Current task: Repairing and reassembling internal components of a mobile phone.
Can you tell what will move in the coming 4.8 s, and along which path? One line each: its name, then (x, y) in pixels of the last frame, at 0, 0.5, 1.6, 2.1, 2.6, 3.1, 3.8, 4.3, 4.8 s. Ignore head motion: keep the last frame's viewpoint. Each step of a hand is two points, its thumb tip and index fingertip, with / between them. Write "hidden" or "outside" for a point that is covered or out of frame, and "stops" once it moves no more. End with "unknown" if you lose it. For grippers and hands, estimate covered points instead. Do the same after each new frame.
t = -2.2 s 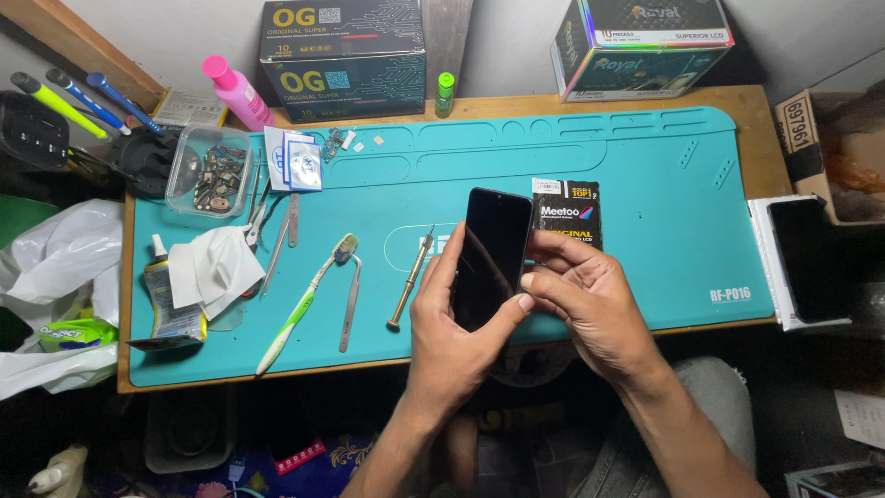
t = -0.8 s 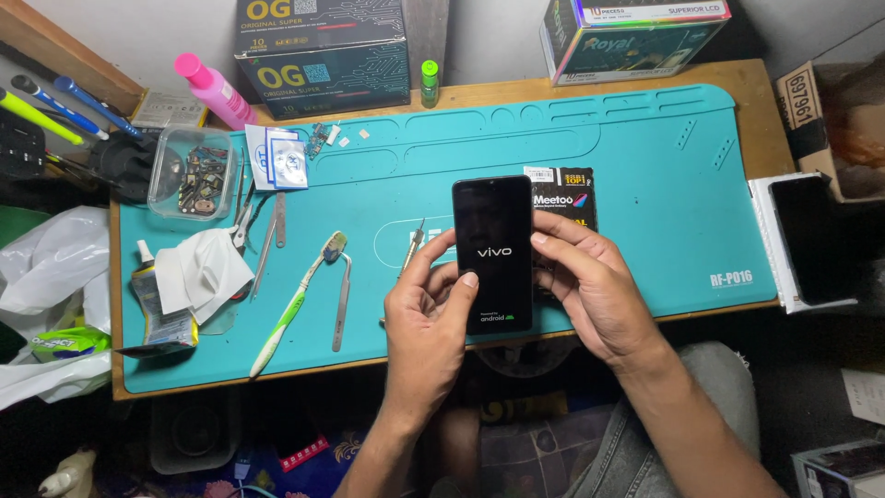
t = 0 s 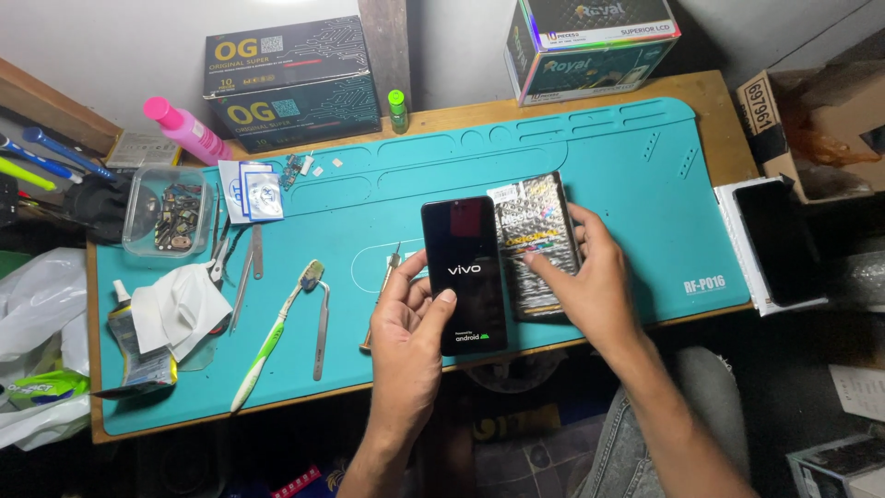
black Vivo smartphone: (465, 275) (508, 268) (674, 163) stops
black Meetoo sleeve: (534, 245) (538, 192) (651, 112) hidden hidden hidden hidden hidden hidden
Royal LCD box: (590, 47) (590, 47) (590, 47) (590, 47) (584, 23) (606, 21) (524, 236) stops
left hand: (449, 291)/(437, 248) (494, 284)/(483, 243) (514, 278)/(500, 250) (516, 274)/(502, 251) (564, 38)/(533, 13) (597, 28)/outside (482, 311)/(434, 244) (497, 298)/(495, 262) (463, 342)/(452, 342)
right hand: (530, 254)/(560, 210) (527, 266)/(513, 241) (690, 156)/(697, 131) (669, 64)/(710, 11) outside (702, 25)/outside (613, 275)/(610, 212) (609, 264)/(601, 218) (610, 273)/(590, 231)

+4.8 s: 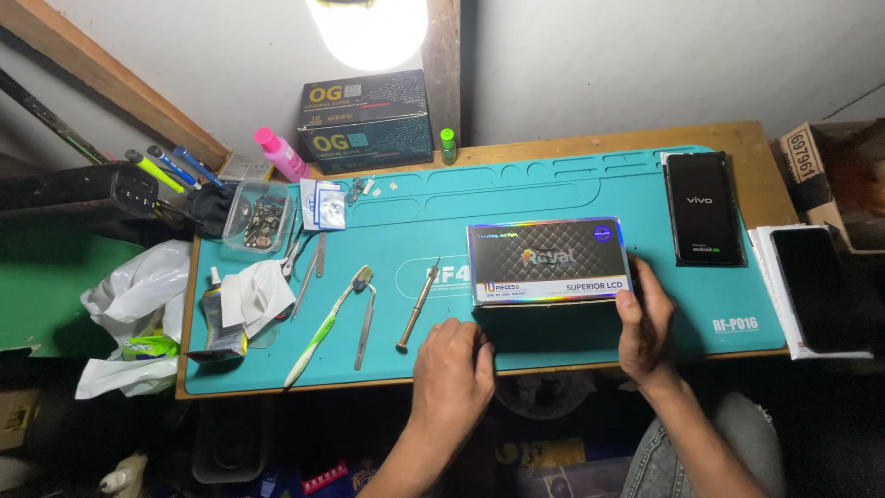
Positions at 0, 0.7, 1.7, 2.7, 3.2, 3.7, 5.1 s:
Royal LCD box: (549, 263) (544, 262) (575, 262) (567, 245) (532, 245) (531, 246) (542, 251)
black Meetoo sleeve: hidden hidden hidden (568, 223) (514, 233) (516, 231) (544, 366)
left hand: (487, 346)/(478, 345) (357, 323)/(355, 315) (537, 300)/(556, 240) (498, 224)/(498, 113) (448, 224)/(471, 124) (446, 226)/(467, 125) (467, 319)/(469, 293)
right hand: (625, 296)/(614, 260) (615, 290)/(608, 258) (641, 299)/(612, 264) (674, 247)/(710, 204) (564, 235)/(560, 226) (566, 227)/(568, 216) (547, 408)/(535, 327)

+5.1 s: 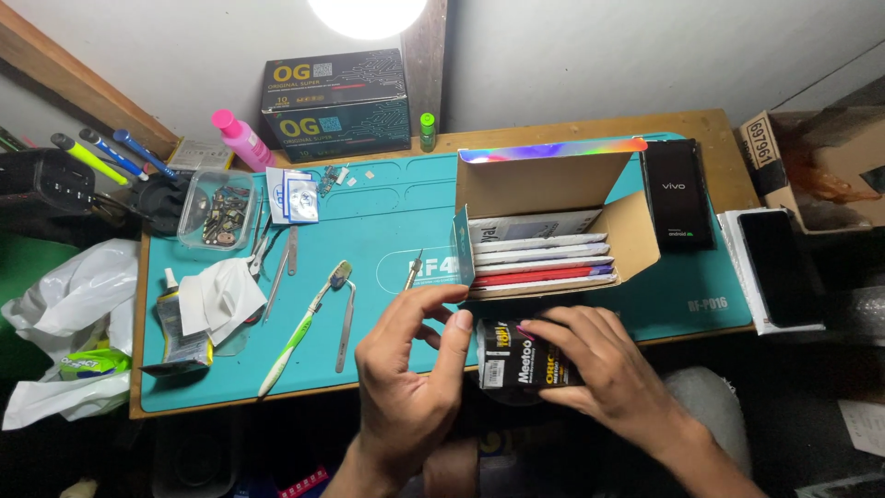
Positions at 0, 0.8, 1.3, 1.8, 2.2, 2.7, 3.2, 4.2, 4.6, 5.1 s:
Royal LCD box: (542, 242) (554, 248) (543, 251) (538, 253) (596, 146) (618, 48) (617, 68) stops
black Meetoo sleeve: (532, 357) (531, 333) (531, 333) (531, 333) (531, 333) (531, 333) (531, 333) (544, 328) (547, 376) (551, 378)
left hand: (465, 316)/(465, 288) (489, 249)/(469, 200) (502, 301)/(520, 240) (502, 304)/(484, 196) (570, 196)/(546, 80) (616, 71)/outside (618, 82)/outside (478, 330)/(483, 313) (487, 332)/(488, 329) (457, 263)/(450, 240)
right hand: (540, 400)/(527, 319) (604, 292)/(603, 258) (602, 288)/(608, 249) (588, 297)/(634, 202) (650, 200)/(694, 78) (678, 73)/outside (686, 73)/outside (551, 375)/(521, 297) (551, 327)/(511, 352) (563, 309)/(499, 364)

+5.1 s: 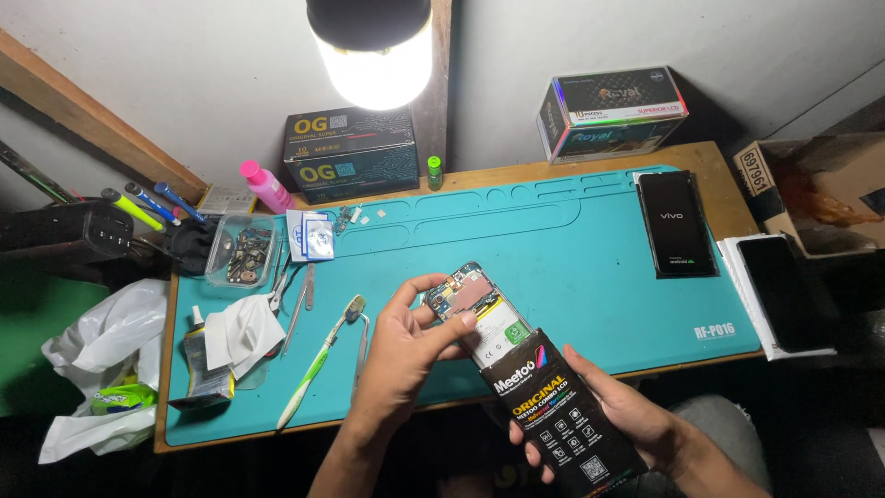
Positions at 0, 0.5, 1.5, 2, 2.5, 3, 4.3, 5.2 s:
black Vivo smartphone: (675, 224) (675, 224) (675, 224) (675, 224) (672, 209) (622, 204) (626, 219) (626, 219)
black Meetoo sleeve: (560, 415) (599, 349) (585, 285) (590, 285) (595, 288) (595, 288) (729, 171) (720, 185)
opened phone chassis: (478, 315) (417, 302) (436, 333) (483, 334) (485, 330) (484, 330) (492, 286) (505, 292)
yellow-edged phone battery: (496, 333) (429, 308) (448, 342) (495, 345) (497, 340) (495, 339) (501, 297) (515, 304)
phone motherboard with copper shield: (460, 293) (377, 273) (397, 300) (451, 299) (454, 296) (454, 296) (471, 251) (482, 257)
left hand: (464, 307)/(457, 283) (389, 305)/(376, 274) (410, 331)/(401, 298) (464, 332)/(445, 304) (470, 326)/(447, 302) (468, 327)/(445, 302) (476, 285)/(461, 259) (490, 291)/(474, 262)
right hand: (568, 348)/(507, 403) (568, 394)/(562, 343) (579, 292)/(632, 237) (581, 306)/(627, 256) (654, 239)/(704, 192) (610, 232)/(656, 187) (722, 203)/(753, 177) (769, 203)/(749, 193)

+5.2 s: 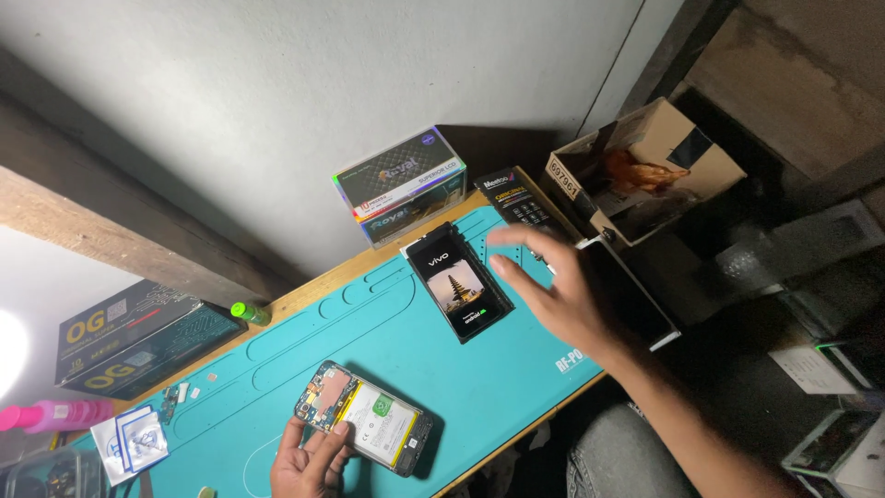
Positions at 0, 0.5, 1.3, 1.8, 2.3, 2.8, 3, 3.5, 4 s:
opened phone chassis: (364, 416) (322, 455) (315, 443) (338, 427) (337, 442) (319, 451) (326, 447) (314, 447) (316, 446)
yellow-edged phone battery: (379, 423) (334, 466) (321, 455) (344, 437) (342, 456) (320, 463) (323, 454) (312, 454) (311, 449)
phone motherboard with copper shield: (325, 393) (281, 429) (295, 403) (319, 385) (315, 401) (299, 410) (305, 408) (295, 409) (292, 406)
left hand: (341, 428)/(322, 399) (291, 465)/(287, 433) (313, 487)/(266, 448) (290, 492)/(279, 460) outside/(294, 478) (321, 493)/(312, 475) (328, 477)/(327, 474) (321, 482)/(325, 484) (314, 475)/(318, 473)
right hand: (499, 268)/(493, 256) outside (351, 419)/(306, 430) (364, 409)/(317, 423) (361, 431)/(329, 428) (345, 447)/(328, 419) (352, 450)/(336, 416) (335, 456)/(320, 418) (342, 452)/(327, 409)

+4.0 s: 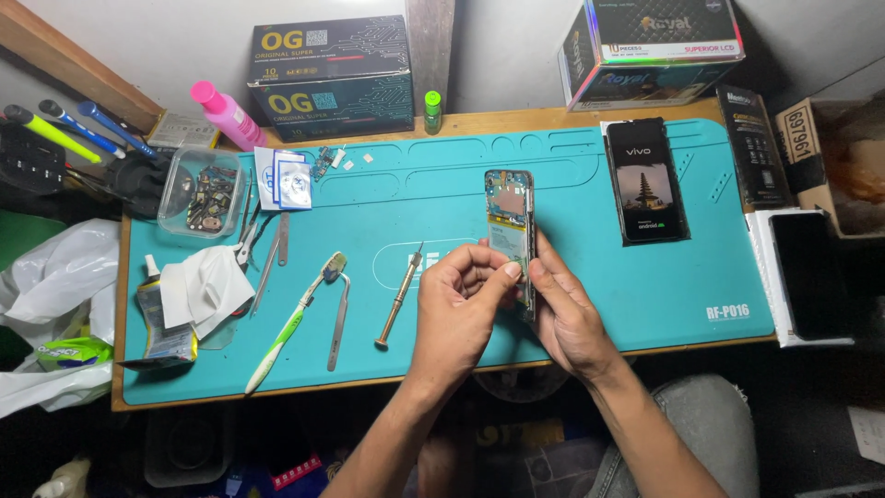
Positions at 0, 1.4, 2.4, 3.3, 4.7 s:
opened phone chassis: (513, 246) (534, 289) (533, 300) (551, 287) (570, 304)
yellow-edged phone battery: (506, 246) (527, 279) (524, 297) (491, 290) hidden
phone motherboard with copper shield: (507, 198) (527, 240) (526, 251) (535, 227) (534, 247)
left hand: (516, 269)/(516, 269) (539, 302)/(530, 316) (529, 317)/(515, 334) (494, 272)/(493, 266) (523, 252)/(499, 229)
right hand: (536, 265)/(517, 221) (538, 289)/(511, 255) (535, 308)/(499, 268) (559, 272)/(523, 277) (559, 284)/(535, 266)

